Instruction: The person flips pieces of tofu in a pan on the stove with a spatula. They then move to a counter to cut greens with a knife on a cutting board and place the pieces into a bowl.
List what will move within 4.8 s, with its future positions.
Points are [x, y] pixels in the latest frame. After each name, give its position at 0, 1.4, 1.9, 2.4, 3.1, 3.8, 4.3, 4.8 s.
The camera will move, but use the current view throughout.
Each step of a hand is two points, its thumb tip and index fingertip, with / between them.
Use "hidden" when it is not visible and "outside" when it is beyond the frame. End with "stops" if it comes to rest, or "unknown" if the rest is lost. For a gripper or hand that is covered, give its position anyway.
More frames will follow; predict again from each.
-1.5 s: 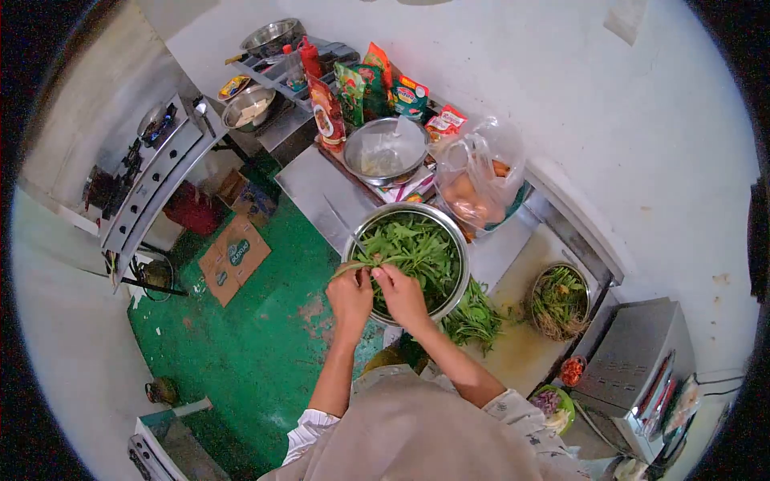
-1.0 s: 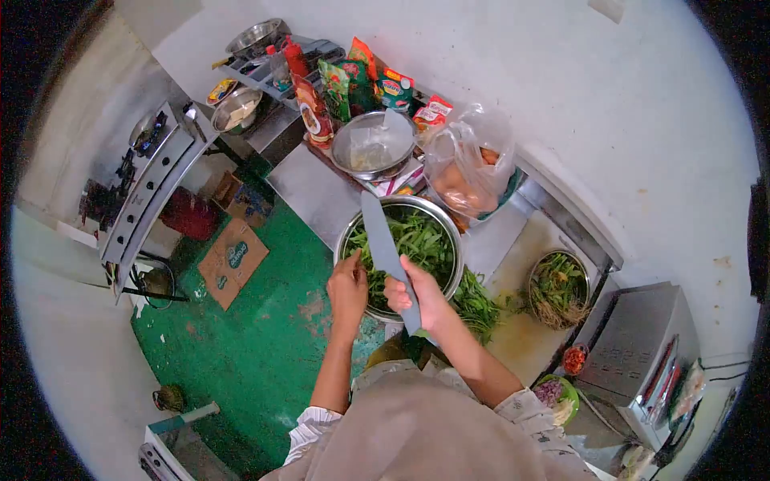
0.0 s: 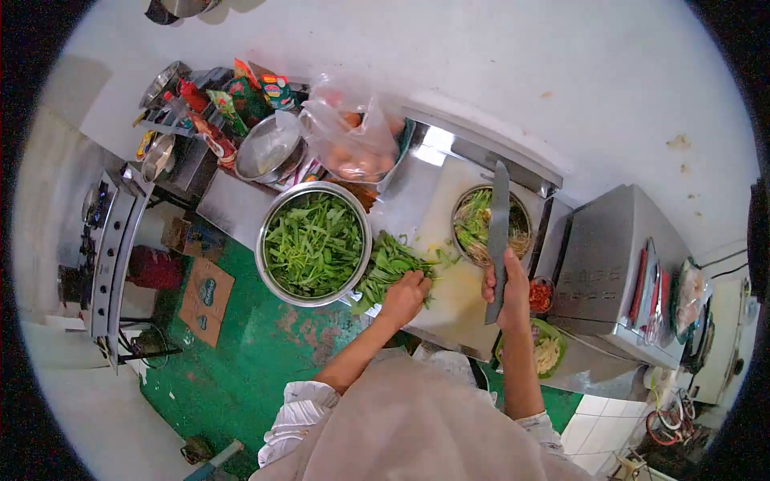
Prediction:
gray kitchen knife: [498, 240] [483, 250] [410, 269] [304, 251] [276, 244] [294, 232] [435, 199] [505, 245]
water spinach stalks: hidden [402, 253] [356, 244] [298, 257] [277, 258] [278, 246] hidden hidden
left hand: [420, 293]/[426, 280] [363, 247]/[371, 233] [318, 254]/[317, 248] [283, 276]/[284, 266] [270, 253]/[269, 252] [269, 250]/[265, 239] [355, 264]/[356, 257] [432, 286]/[434, 278]
right hand: [511, 247]/[497, 245] [496, 259]/[484, 247] [440, 284]/[428, 329] [319, 259]/[326, 273] [289, 240]/[289, 257] [302, 231]/[300, 226] [447, 203]/[437, 213] [517, 254]/[505, 261]

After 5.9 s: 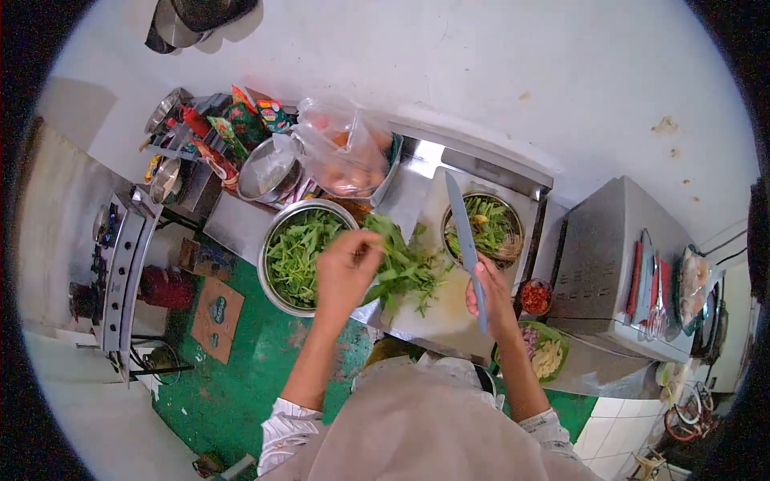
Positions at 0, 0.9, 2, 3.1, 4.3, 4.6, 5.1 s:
gray kitchen knife: [467, 248] [453, 238] [450, 233] [290, 247] [268, 256] [285, 245] [315, 227]
leafy water spinach bunch: [393, 255] [357, 240] [362, 229] [292, 255] [288, 243] [276, 256] hidden
left hand: [365, 238]/[362, 229] [310, 249]/[307, 242] [325, 240]/[319, 233] [266, 281]/[265, 274] [269, 267]/[268, 268] [267, 272]/[264, 269] [302, 247]/[290, 227]
right hand: [478, 261]/[469, 250] [469, 254]/[455, 243] [464, 249]/[446, 246] [308, 252]/[316, 271] [282, 261]/[282, 268] [288, 246]/[291, 245] [332, 225]/[330, 250]

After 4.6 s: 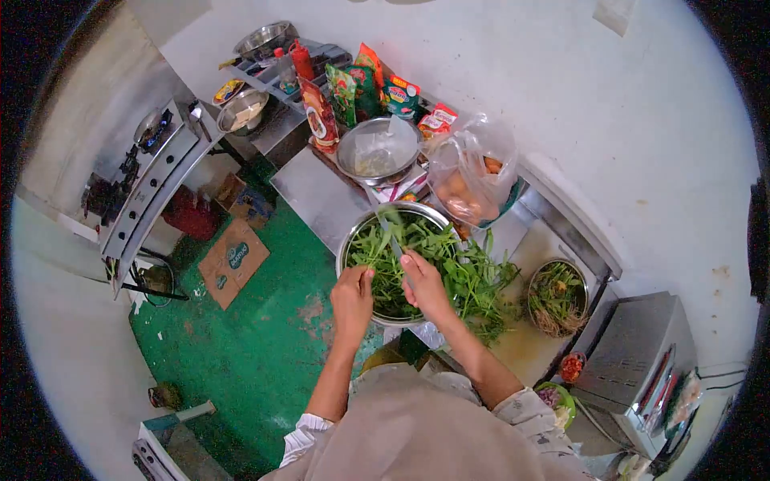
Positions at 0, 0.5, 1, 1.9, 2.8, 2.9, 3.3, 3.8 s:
gray kitchen knife: [396, 249] [460, 254] [524, 286] [560, 318] [489, 279] [474, 268] [406, 245] [387, 256]
water spinach stalks: hidden hidden hidden [499, 291] [449, 281] [437, 279] [399, 271] [377, 262]
left hand: [369, 271]/[365, 266] [417, 259]/[411, 233] [422, 273]/[431, 253] [485, 301]/[488, 297] [422, 277]/[421, 270] [408, 278]/[407, 270] [384, 288]/[379, 288] [369, 271]/[367, 268]
right hand: [404, 254]/[398, 250] [481, 261]/[464, 282] [540, 298]/[525, 291] [570, 330]/[557, 318] [506, 289]/[490, 322] [493, 280]/[480, 315] [411, 267]/[417, 251] [408, 258]/[399, 282]

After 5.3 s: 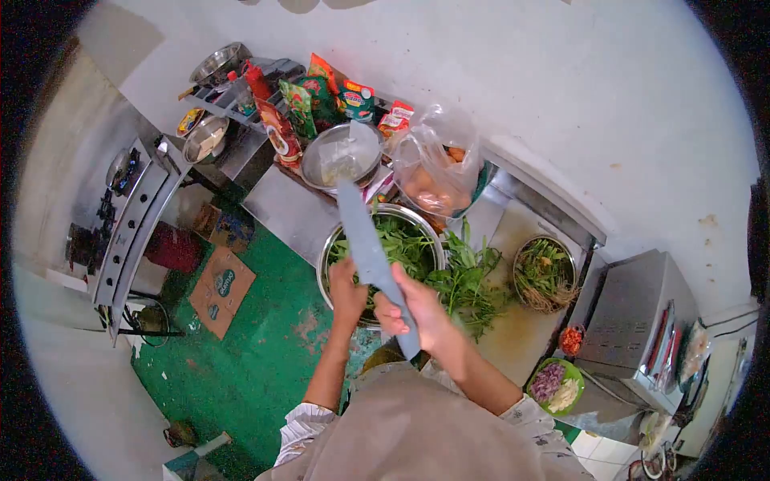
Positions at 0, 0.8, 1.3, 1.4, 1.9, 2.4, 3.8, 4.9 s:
gray kitchen knife: [374, 267] [536, 295] [552, 304] [551, 305] [528, 292] [513, 280] [405, 273] [370, 254]
water spinach stalks: hidden hidden hidden [480, 285] [490, 270] [481, 269] [396, 279] [356, 273]
left hand: [371, 274]/[369, 255] [424, 265]/[415, 236] [458, 306]/[464, 300] [468, 304]/[470, 299] [461, 256]/[464, 250] [457, 275]/[461, 266] [370, 288]/[367, 285] [345, 273]/[340, 266]
right hand: [399, 258]/[375, 290] [549, 301]/[532, 296] [564, 311]/[548, 304] [565, 311]/[549, 304] [543, 310]/[532, 289] [529, 296]/[507, 283] [402, 281]/[409, 297] [381, 253]/[371, 263]

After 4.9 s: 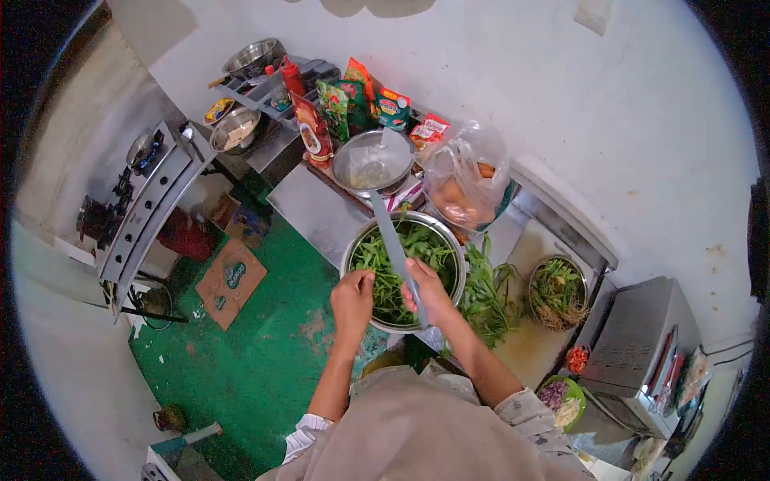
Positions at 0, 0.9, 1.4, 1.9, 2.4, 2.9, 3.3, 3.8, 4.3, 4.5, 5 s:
gray kitchen knife: [398, 257] [585, 317] [580, 314] [505, 310] [423, 283] [415, 280] [584, 297] [599, 326] [586, 314] [574, 312] [565, 307]
water spinach stalks: hidden hidden [516, 315] [479, 291] [409, 278] hidden hidden hidden hidden hidden hidden
water spinach stalks: hidden hidden hidden hidden hidden hidden hidden [503, 270] [523, 276] [519, 281] [538, 266]
left hand: [372, 274]/[367, 267] [501, 315]/[510, 308] [509, 323]/[516, 315] [469, 281]/[465, 272] [392, 281]/[389, 280] [369, 277]/[372, 252] [491, 294]/[501, 286] [494, 285]/[499, 279] [520, 271]/[517, 261] [522, 272]/[519, 259] [525, 264]/[530, 253]
right hand: [410, 257]/[397, 267] [594, 326]/[580, 320] [587, 325]/[577, 314] [523, 322]/[502, 331] [416, 281]/[424, 255] [436, 280]/[419, 297] [592, 308]/[570, 325] [603, 336]/[588, 342] [592, 328]/[579, 321] [581, 328]/[570, 315] [574, 328]/[562, 310]

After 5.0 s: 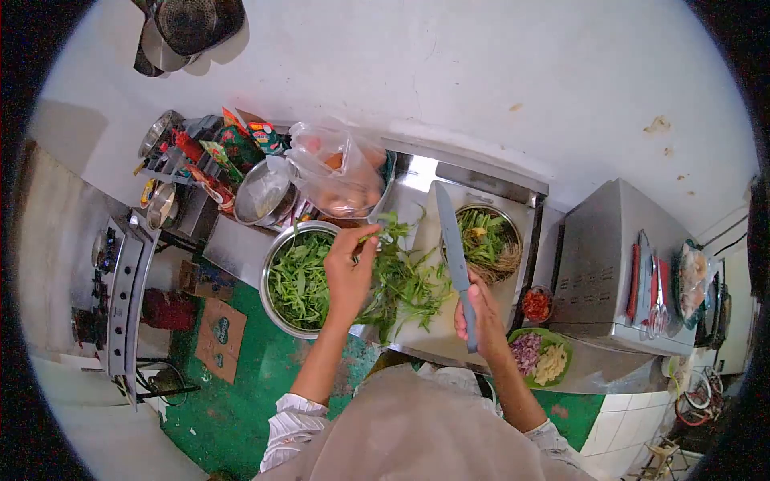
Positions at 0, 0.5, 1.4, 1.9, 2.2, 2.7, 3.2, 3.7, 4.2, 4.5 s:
gray kitchen knife: [456, 265] [449, 267] [411, 254] [345, 262] [301, 259] [270, 275] [275, 279] [286, 278] [397, 238] [450, 255]
water spinach stalks: [392, 234] [394, 258] [367, 244] [362, 250] [336, 264] [272, 290] [271, 284] hidden hidden hidden
left hand: [375, 238]/[377, 225] [370, 254]/[371, 249] [330, 264]/[330, 255] [316, 272]/[318, 263] [291, 282]/[295, 278] [253, 290]/[263, 293] [259, 282]/[265, 289] [284, 279]/[273, 264] [332, 271]/[325, 253] [349, 259]/[338, 244]
right hand: [469, 285]/[460, 267] [461, 284]/[452, 268] [419, 263]/[417, 250] [366, 275]/[350, 280] [320, 276]/[331, 292] [284, 267]/[293, 300] [277, 280]/[280, 278] [301, 272]/[297, 297] [415, 238]/[400, 250] [465, 264]/[451, 266]

